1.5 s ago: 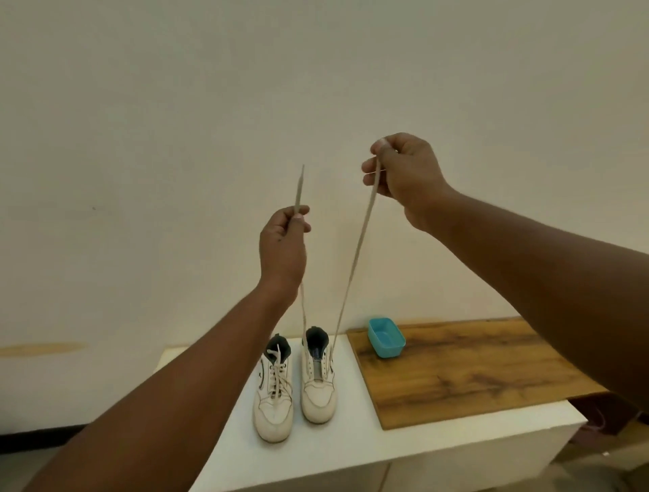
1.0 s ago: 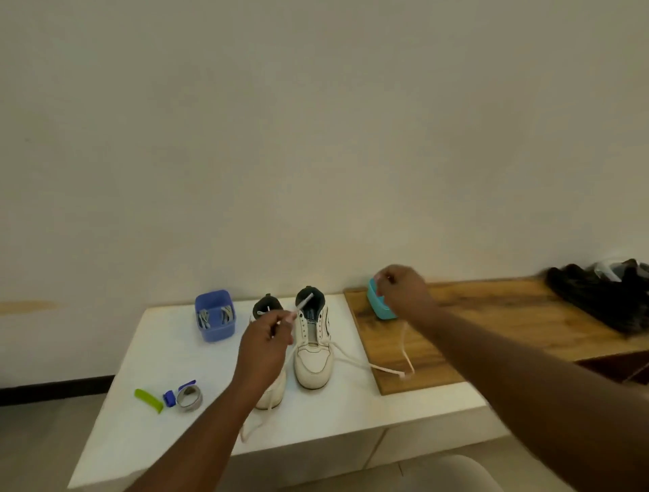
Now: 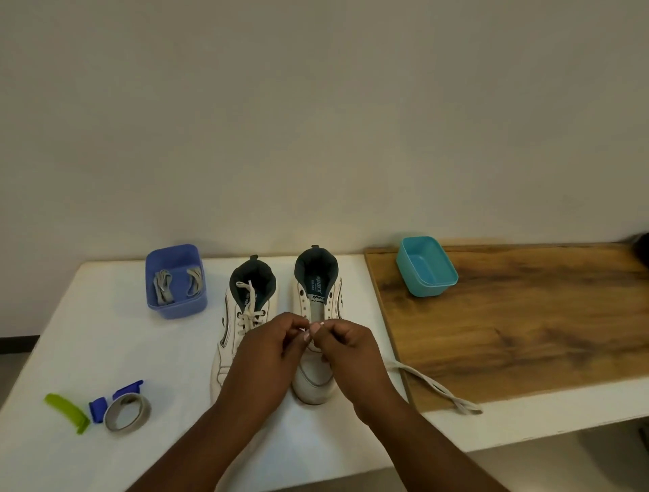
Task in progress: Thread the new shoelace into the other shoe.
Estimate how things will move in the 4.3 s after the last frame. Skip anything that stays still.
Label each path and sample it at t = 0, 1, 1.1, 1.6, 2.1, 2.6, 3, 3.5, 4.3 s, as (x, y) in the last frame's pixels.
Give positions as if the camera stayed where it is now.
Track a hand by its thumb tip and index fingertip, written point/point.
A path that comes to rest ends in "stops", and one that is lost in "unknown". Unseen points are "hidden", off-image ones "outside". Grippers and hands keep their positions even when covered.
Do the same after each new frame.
white shoelace: (399, 366) (399, 363) (400, 364) (403, 363) (358, 323) (330, 334) (364, 326) (363, 314) (351, 341)
left hand: (309, 332)/(314, 325) (317, 319)/(317, 324) (317, 321)/(318, 328) (322, 328)/(321, 335) (338, 339)/(323, 328) (337, 348)/(320, 330) (341, 353)/(319, 332) stops
right hand: (315, 325)/(304, 339) (332, 328)/(328, 330) (335, 328)/(329, 331) (336, 328)/(331, 329) (383, 298)/(372, 305) (341, 325)/(336, 321) (433, 292)/(442, 282) (418, 281)/(422, 281) (359, 355)/(358, 341)

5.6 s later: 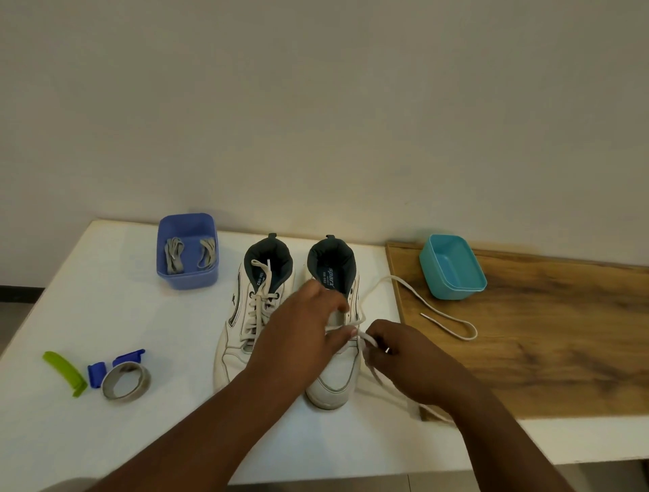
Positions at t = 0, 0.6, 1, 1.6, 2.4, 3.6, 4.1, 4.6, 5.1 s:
white shoelace: (365, 336) (366, 343) (363, 334) (363, 334) (345, 325) (337, 321) (335, 328) (332, 330) (329, 329)
left hand: (358, 327)/(351, 301) (352, 343)/(340, 311) (359, 359)/(352, 346) (356, 342)/(354, 348) (328, 308)/(324, 303) (317, 322)/(316, 306) (313, 321)/(316, 309) (317, 324)/(318, 316) (315, 318)/(319, 318)
right hand: (366, 344)/(363, 349) (360, 363)/(360, 367) (357, 344)/(353, 338) (349, 343)/(349, 336) (330, 324)/(321, 315) (341, 323)/(344, 318) (334, 327)/(327, 320) (336, 326)/(325, 325) (330, 325)/(323, 322)

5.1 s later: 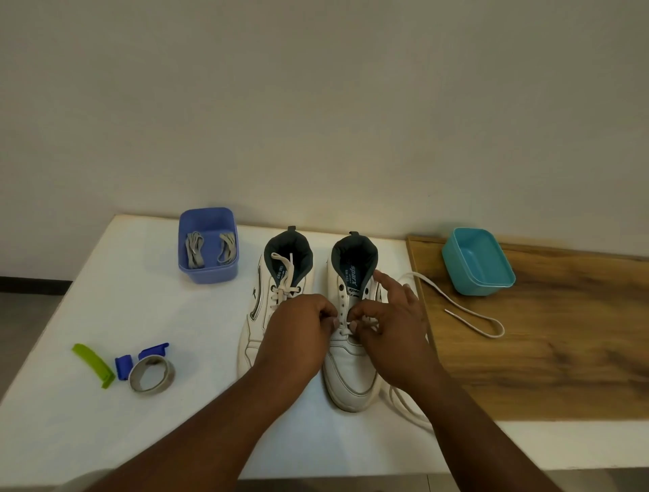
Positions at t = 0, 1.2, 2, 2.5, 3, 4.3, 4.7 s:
left hand: (336, 313)/(340, 313) (324, 291)/(328, 301) (337, 301)/(340, 311) (341, 324)/(333, 303) (334, 275)/(316, 298) (351, 286)/(340, 297) (365, 337)/(351, 328)
right hand: (351, 321)/(344, 317) (345, 321)/(347, 305) (333, 341)/(342, 304) (331, 338)/(343, 301) (337, 329)/(347, 305) (369, 317)/(368, 294) (385, 297)/(396, 280)

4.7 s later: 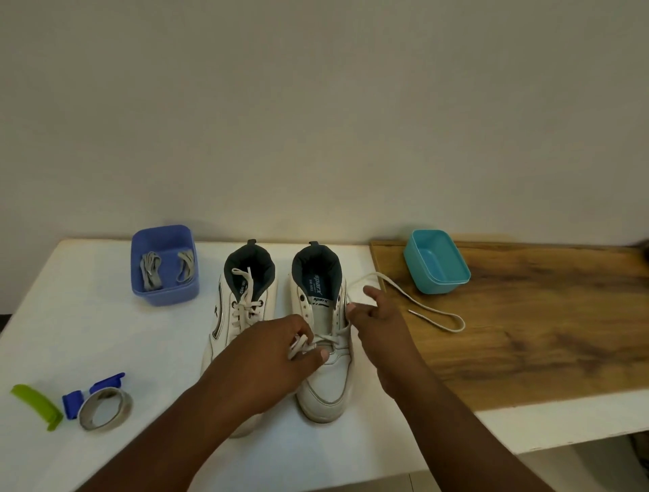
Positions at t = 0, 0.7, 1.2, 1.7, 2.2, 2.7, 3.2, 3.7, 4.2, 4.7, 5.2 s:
white shoelace: (327, 338) (338, 326) (322, 301) (378, 364) (307, 336) (318, 291) (310, 329) (312, 335) (309, 335) (303, 333) (306, 330)
left hand: (328, 346)/(315, 338) (312, 307)/(320, 311) (307, 288)/(315, 309) (374, 418)/(337, 425) (301, 294)/(317, 315) (249, 278)/(259, 280) (313, 325)/(319, 311) (293, 319)/(294, 300) (299, 322)/(307, 321) (278, 319)/(288, 314) (300, 335)/(297, 322)
right hand: (349, 303)/(360, 286) (344, 300)/(338, 308) (300, 328)/(290, 340) (405, 269)/(394, 268) (315, 346)/(325, 371) (352, 307)/(335, 320) (318, 329)/(300, 310) (327, 320)/(324, 315) (316, 332)/(307, 328) (311, 336)/(310, 305) (301, 345)/(308, 306)

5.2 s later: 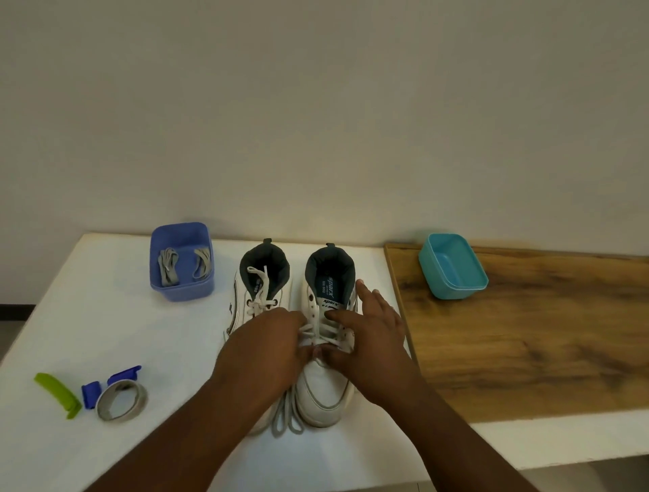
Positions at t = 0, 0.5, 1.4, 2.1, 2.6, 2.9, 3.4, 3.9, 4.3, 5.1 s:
white shoelace: (319, 331) (287, 314) (292, 325) (313, 347) (323, 303) (311, 336) (316, 338) (329, 351) (329, 346) (333, 338)
left hand: (313, 335)/(310, 323) (172, 251)/(179, 252) (267, 290)/(268, 255) (331, 305)/(336, 311) (281, 283)/(265, 317) (301, 271)/(325, 294) (298, 288)/(322, 293) (330, 310)/(341, 305) (324, 305)/(323, 302) (318, 321)/(324, 318)
right hand: (314, 345)/(322, 307) (319, 346)/(327, 308) (317, 345)/(325, 303) (327, 312)/(322, 321) (443, 267)/(442, 268) (303, 357)/(302, 348) (335, 314)/(329, 280) (333, 316)/(334, 298) (344, 321)/(331, 304) (348, 321)/(339, 310)

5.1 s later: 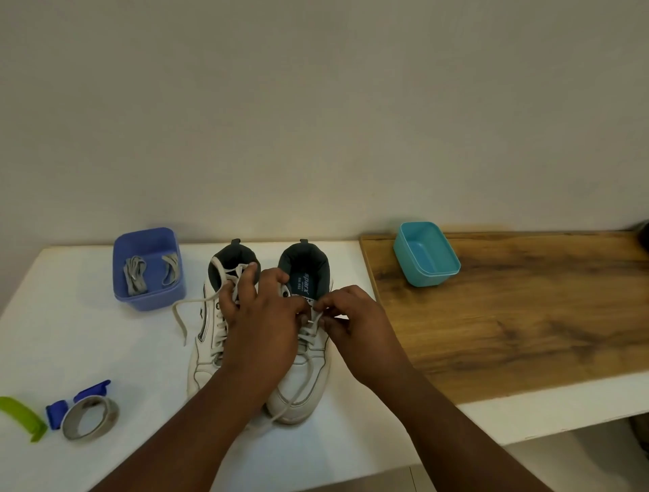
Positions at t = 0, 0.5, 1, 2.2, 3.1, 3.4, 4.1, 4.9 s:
white shoelace: (309, 335) (311, 336) (339, 309) (340, 315) (309, 309) (266, 325) (318, 313) (303, 324)
white sneaker with dark lining: (302, 333) (302, 332) (315, 323) (312, 329) stops
left hand: (294, 319)/(299, 316) (302, 318)/(304, 315) (333, 335)/(309, 309) (289, 323)/(302, 313) (297, 284)/(309, 280) (273, 280)/(291, 249) (255, 344)/(285, 324) (277, 286)/(292, 286)
right hand: (324, 317)/(314, 307) (315, 330)/(321, 328) (478, 267)/(468, 260) (474, 288)/(470, 291) (298, 333)/(311, 304) (253, 386)/(245, 393) (358, 279)/(357, 270) (321, 312)/(330, 315)

